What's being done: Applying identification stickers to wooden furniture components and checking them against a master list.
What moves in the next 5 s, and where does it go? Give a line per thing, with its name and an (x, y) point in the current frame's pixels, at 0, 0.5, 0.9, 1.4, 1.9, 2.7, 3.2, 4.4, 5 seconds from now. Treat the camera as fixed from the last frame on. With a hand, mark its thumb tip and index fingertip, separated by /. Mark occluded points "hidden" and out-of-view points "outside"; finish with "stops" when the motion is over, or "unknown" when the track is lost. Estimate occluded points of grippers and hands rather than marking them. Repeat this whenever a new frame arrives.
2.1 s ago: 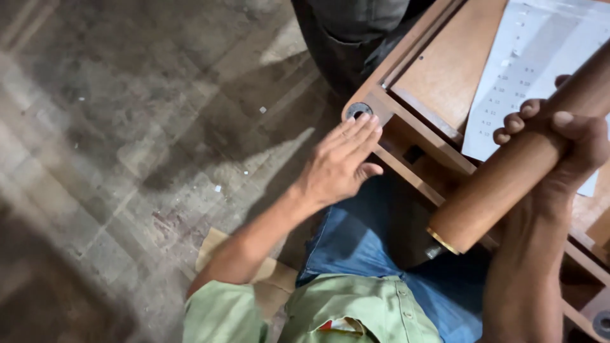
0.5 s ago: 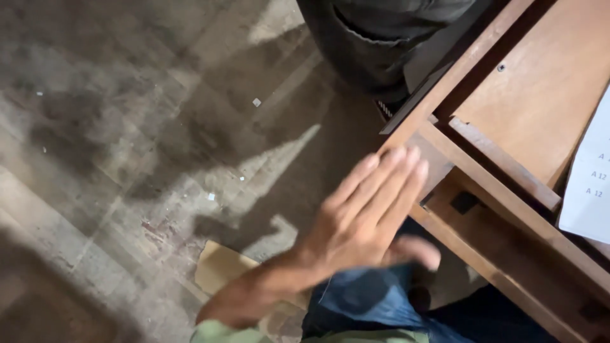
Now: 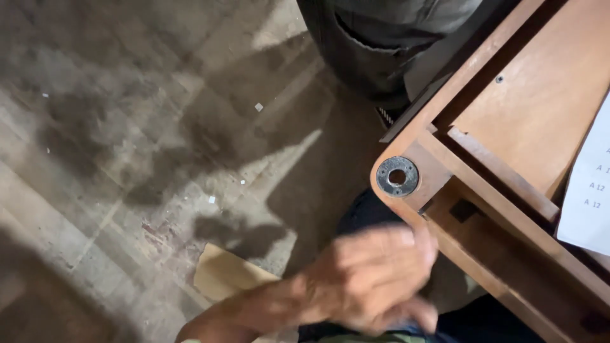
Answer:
tapered wooden table leg: hidden (579, 248) outside outside outside outside stops
white printed label sheet: (591, 191) (591, 191) (591, 191) (591, 191) (591, 191) outside outside outside outside
left hand: (431, 311)/(421, 237) (411, 272)/(423, 268) (420, 260)/(426, 258) (422, 267)/(436, 266) (419, 270)/(440, 267) (479, 271)/(506, 270) (567, 271)/(602, 268) (564, 95)/(570, 102) (581, 109)/(600, 97)

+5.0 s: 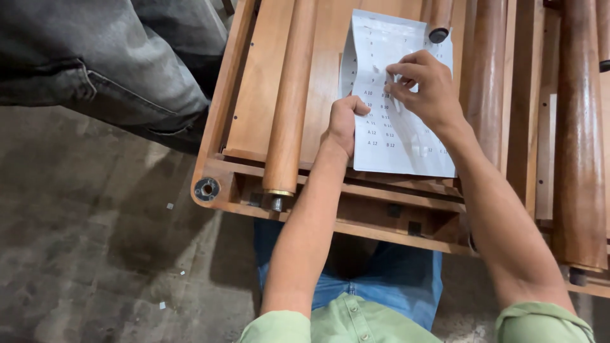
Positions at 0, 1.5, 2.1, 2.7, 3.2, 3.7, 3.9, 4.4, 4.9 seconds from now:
white printed label sheet: (398, 95) (396, 99) (366, 82) stops
small white numbered sticker: hidden (402, 82) (408, 118) (410, 148) (394, 126) (410, 150) (413, 152) (422, 158) (412, 155)
small white paper scrap: hidden hidden hidden hidden (467, 188) (470, 220) (471, 254) hidden hidden
left hand: (364, 106)/(378, 91) (365, 100)/(376, 80) (404, 114)/(395, 74) (406, 140)/(393, 97) (386, 121)/(371, 90) (397, 141)/(393, 104) (397, 144)/(395, 107) (407, 149)/(406, 109) (400, 147)/(400, 109)
right hand: (389, 86)/(389, 68) (408, 81)/(409, 76) (413, 127)/(412, 104) (424, 147)/(443, 136) (483, 183)/(496, 183) (492, 226)/(498, 208) (489, 270)/(491, 257) (436, 312)/(438, 303) (430, 308)/(434, 302)

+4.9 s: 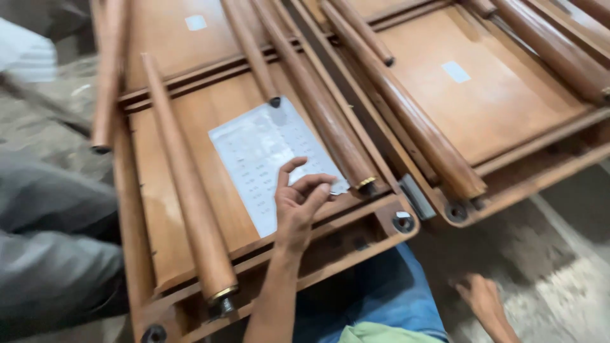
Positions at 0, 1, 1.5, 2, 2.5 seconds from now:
left hand: (325, 187)/(307, 159) (328, 181)/(312, 151) (334, 188)/(315, 157) (337, 189)/(314, 157) (335, 183)/(301, 175)
right hand: (458, 286)/(458, 278) (352, 178)/(348, 172) (348, 187)/(344, 183) (351, 188)/(348, 184) (351, 185)/(346, 179)

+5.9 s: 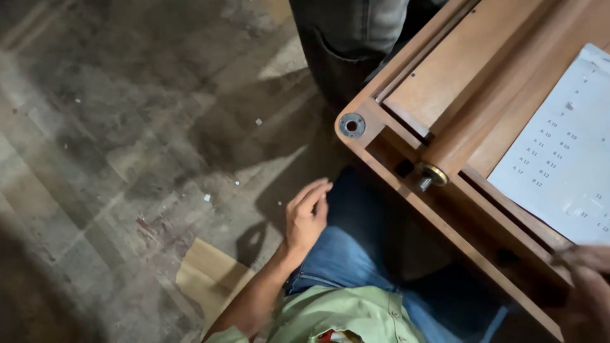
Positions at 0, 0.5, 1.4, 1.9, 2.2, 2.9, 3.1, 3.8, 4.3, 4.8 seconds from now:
small white numbered sticker: hidden (328, 137) (342, 145) (343, 143) (341, 138) (351, 141) (353, 142) (352, 139) (356, 140) (363, 140)
left hand: (324, 195)/(328, 183) (328, 174)/(343, 157) (341, 168)/(353, 160) (345, 166)/(357, 162) (340, 163)/(359, 157) (341, 161)/(361, 156) (344, 160)/(363, 156) (341, 162)/(359, 157) (341, 167)/(358, 159) (340, 166)/(368, 158)
right hand: (563, 257)/(561, 258) (336, 136)/(340, 140) (348, 150)/(355, 147) (350, 149)/(357, 148) (349, 145)/(361, 143) (357, 150)/(370, 150) (360, 149)/(372, 153) (377, 181)/(356, 133) (377, 182)/(354, 142) (386, 261)/(375, 220)

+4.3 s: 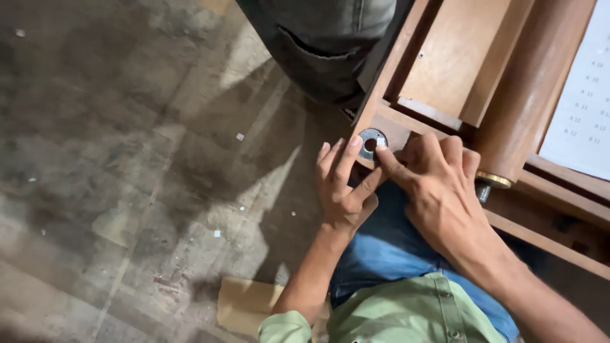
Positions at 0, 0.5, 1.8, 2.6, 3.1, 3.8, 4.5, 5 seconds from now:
white printed label sheet: (585, 105) (585, 105) (585, 105) (585, 105) (585, 105) (585, 105) outside outside
left hand: (365, 169)/(384, 159) (364, 168)/(395, 154) (350, 151)/(381, 122) (592, 148)/outside (555, 52)/(539, 3) (554, 16)/outside (586, 23)/(585, 6) (585, 6)/outside
right hand: (414, 180)/(377, 144) (447, 266)/(428, 229) outside outside outside outside unknown

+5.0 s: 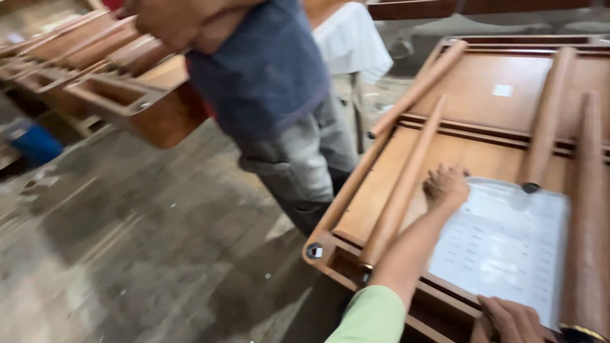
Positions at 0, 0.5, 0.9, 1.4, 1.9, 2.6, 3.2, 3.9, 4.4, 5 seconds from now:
white printed label sheet: (500, 243) (506, 235) (507, 228) (513, 239) (496, 252) (488, 242) (487, 244) (490, 251) (486, 248) (485, 244)
left hand: (461, 179)/(466, 173) (471, 206)/(460, 187) (484, 211)/(467, 201) (486, 228)/(484, 217) (467, 250)/(470, 240) (474, 244)/(480, 237) (474, 247)/(481, 240) (466, 229)/(481, 238) (464, 228)/(480, 236) (462, 226)/(459, 226)
right hand: (485, 309)/(486, 297) (505, 308)/(540, 303) (518, 308)/(560, 297) (521, 289)/(533, 291) (572, 311)/(589, 305) (491, 241)/(486, 223) (489, 239)/(484, 229) (488, 241)/(489, 233) (488, 241)/(486, 236) (500, 241)/(505, 240)

